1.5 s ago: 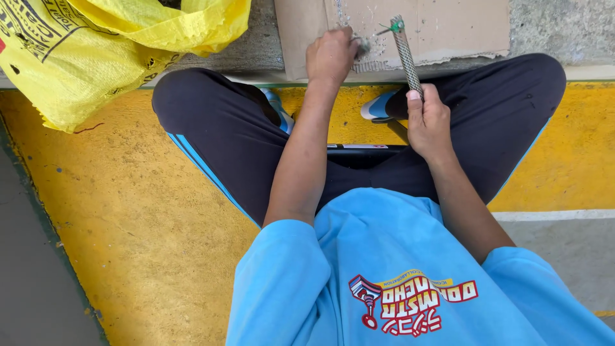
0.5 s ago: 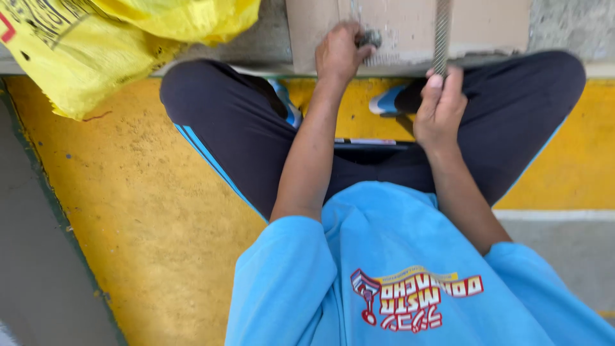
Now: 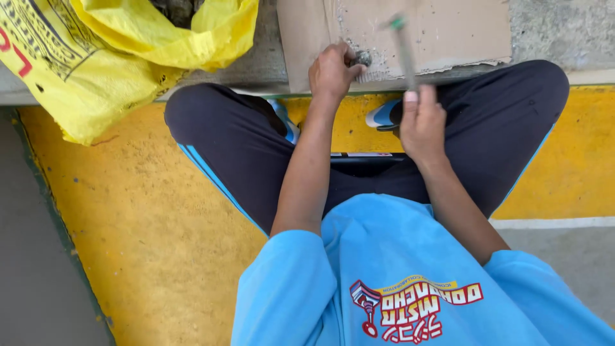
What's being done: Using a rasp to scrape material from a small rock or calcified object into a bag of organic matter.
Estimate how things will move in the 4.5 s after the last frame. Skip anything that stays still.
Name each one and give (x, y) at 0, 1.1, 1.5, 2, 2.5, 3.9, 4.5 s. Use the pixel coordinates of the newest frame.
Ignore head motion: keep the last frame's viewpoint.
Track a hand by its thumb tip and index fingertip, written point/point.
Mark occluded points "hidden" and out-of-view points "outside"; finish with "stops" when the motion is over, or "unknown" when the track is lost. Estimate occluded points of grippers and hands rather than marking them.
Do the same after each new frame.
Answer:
metal rod tool with nail and green tie: (406, 58) (434, 56) (400, 67) (393, 67) (352, 54) (374, 20) (455, 7)
small dark shell: (360, 60) (360, 60) (363, 55) (359, 54) (294, 55) hidden (269, 73)
left hand: (364, 70)/(349, 61) (366, 69)/(352, 59) (368, 69)/(353, 57) (366, 69)/(351, 55) (307, 59)/(291, 55) (284, 62)/(267, 62) (285, 92)/(293, 81)
right hand: (410, 95)/(412, 94) (418, 95)/(419, 93) (409, 98)/(412, 95) (400, 98)/(403, 95) (366, 83)/(370, 80) (380, 71)/(377, 70) (457, 60)/(441, 71)

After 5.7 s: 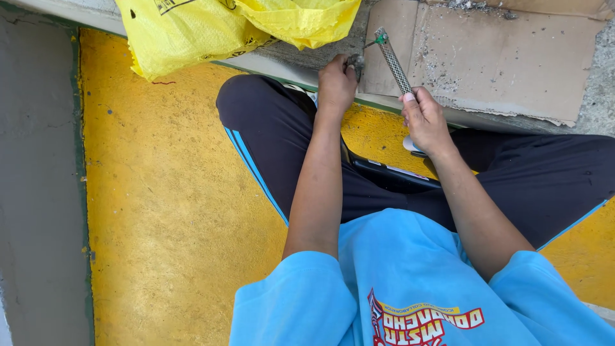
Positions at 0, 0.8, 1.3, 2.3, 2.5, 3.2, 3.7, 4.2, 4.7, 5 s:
metal rod tool with nail and green tie: (395, 65) (386, 83) (381, 84) (415, 78) (393, 88) (392, 81) (378, 90) (398, 90) (396, 79) (389, 94)
small dark shell: (354, 64) (358, 75) (358, 72) (364, 70) (362, 83) (359, 77) (359, 73) (361, 73) (360, 71) (363, 76)
left hand: (352, 70)/(349, 60) (363, 78)/(354, 86) (362, 78)/(355, 83) (366, 77)/(357, 83) (364, 84)/(355, 86) (362, 81)/(352, 89) (364, 80)/(355, 89) (365, 79)/(357, 84) (365, 84)/(359, 92) (361, 79)/(362, 91)
right hand: (405, 94)/(401, 102) (395, 109)/(400, 110) (394, 109)/(398, 107) (403, 118)/(406, 110) (401, 116)/(404, 108) (404, 109)/(402, 108) (396, 114)/(396, 114) (404, 120)/(404, 114) (408, 118)/(406, 114) (401, 118)/(401, 120)

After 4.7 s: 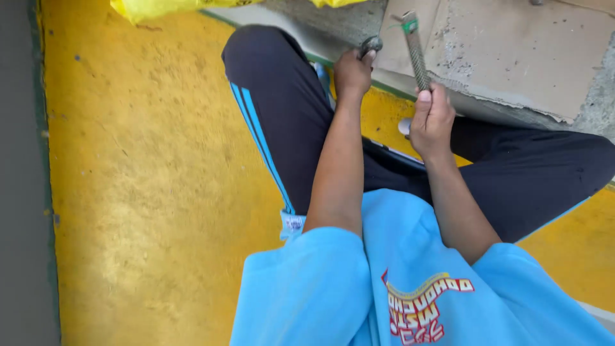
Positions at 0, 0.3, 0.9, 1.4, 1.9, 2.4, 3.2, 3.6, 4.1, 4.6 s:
metal rod tool with nail and green tie: (417, 58) (405, 73) (440, 58) (411, 60) (487, 49) (557, 77) (425, 60) (412, 65) (410, 65) (413, 60)
small dark shell: (370, 46) (373, 52) (372, 51) (369, 49) (370, 39) (408, 30) (369, 45) stops
left hand: (373, 61)/(365, 69) (371, 55)/(369, 68) (370, 51)/(367, 62) (369, 50)/(366, 62) (362, 29)/(372, 43) (410, 28)/(407, 49) (369, 49)/(367, 62) stops
right hand: (423, 101)/(420, 97) (414, 101)/(412, 102) (425, 98)/(422, 97) (420, 90)/(419, 88) (485, 92)/(467, 95) (547, 127)/(512, 129) (439, 95)/(430, 100) (425, 95)/(421, 97) (427, 92)/(426, 91) (429, 94)/(426, 93)

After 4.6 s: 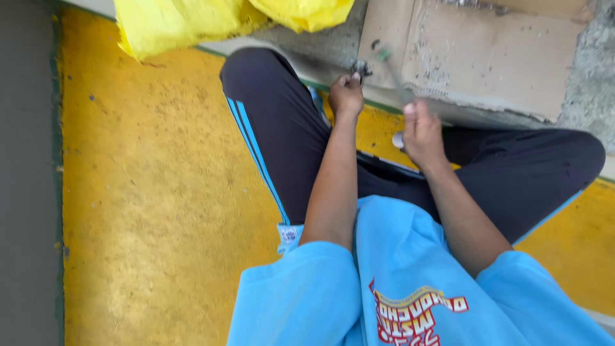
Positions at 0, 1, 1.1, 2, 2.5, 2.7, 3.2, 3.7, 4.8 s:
metal rod tool with nail and green tie: (396, 77) (560, 107) (573, 112) (572, 115) (555, 109) (560, 114) (579, 124) (573, 106) (505, 99)
large white oyster shell: hidden hidden hidden hidden hidden hidden outside outside (493, 136)
left hand: (358, 75)/(356, 83) (407, 82)/(399, 93) (413, 109)/(403, 108) outside outside outside outside outside (489, 111)/(500, 79)
right hand: (414, 106)/(414, 105) (553, 137)/(525, 135) (564, 142)/(536, 138) (556, 142)/(536, 141) (547, 135)/(529, 137) (552, 136)/(533, 140) (564, 150)/(542, 152) (545, 135)/(527, 141) (496, 127)/(478, 126)

